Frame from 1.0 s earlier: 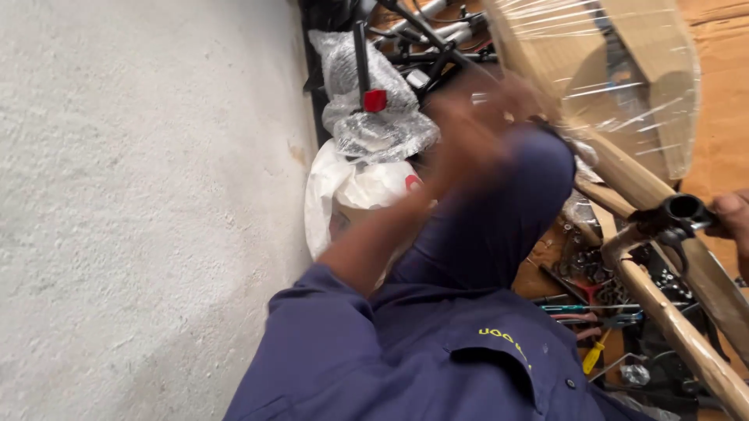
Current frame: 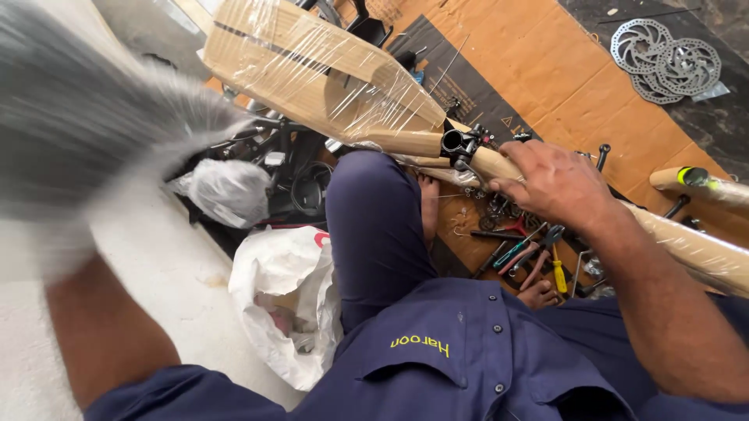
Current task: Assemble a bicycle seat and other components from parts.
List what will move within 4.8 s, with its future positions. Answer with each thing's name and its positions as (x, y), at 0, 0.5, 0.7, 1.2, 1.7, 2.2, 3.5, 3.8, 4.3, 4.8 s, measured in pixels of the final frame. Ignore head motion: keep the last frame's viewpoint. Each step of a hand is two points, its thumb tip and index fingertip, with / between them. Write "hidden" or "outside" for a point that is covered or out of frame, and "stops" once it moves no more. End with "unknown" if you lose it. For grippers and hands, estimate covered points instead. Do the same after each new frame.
bubble-wrapped bicycle saddle with seat post: (82, 134) (389, 36) (409, 46) (447, 61) (448, 79) (469, 92) (469, 103) (471, 98) (474, 85) (485, 73)
cardboard-wrapped bicycle frame: (503, 170) (499, 166) (501, 163) (505, 166) (509, 168) (516, 183) (522, 187) (518, 179) (521, 166) (548, 161)
left hand: (77, 134)/(64, 137) (417, 73)/(408, 75) (437, 81)/(432, 91) (454, 104)/(459, 106) (463, 120)/(456, 121) (457, 138)/(463, 123) (448, 150)/(454, 140) (451, 139)/(456, 130) (443, 133)/(451, 120) (468, 121)/(474, 108)
right hand: (492, 186)/(506, 150) (491, 170)/(503, 144) (490, 171)/(502, 144) (494, 168)/(509, 139) (484, 162)/(503, 129) (491, 189)/(477, 160) (437, 205)/(470, 174) (443, 171)/(458, 159) (441, 161)/(472, 131) (479, 129)/(496, 115)

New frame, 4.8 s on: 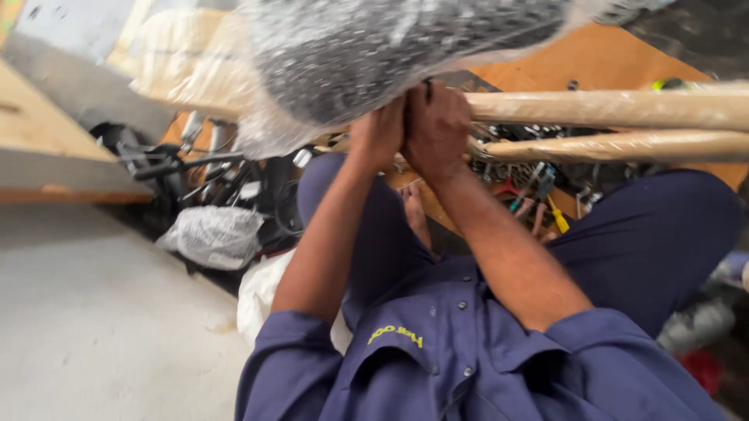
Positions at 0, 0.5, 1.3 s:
bubble-wrapped bicycle saddle with seat post: (392, 49) (318, 48) (320, 41)
cardboard-wrapped bicycle frame: (486, 115) (491, 116) (553, 112)
left hand: (400, 99)/(402, 85) (385, 78)/(380, 64) (381, 81)/(379, 72)
right hand: (407, 105)/(417, 87) (490, 160)/(532, 112) outside

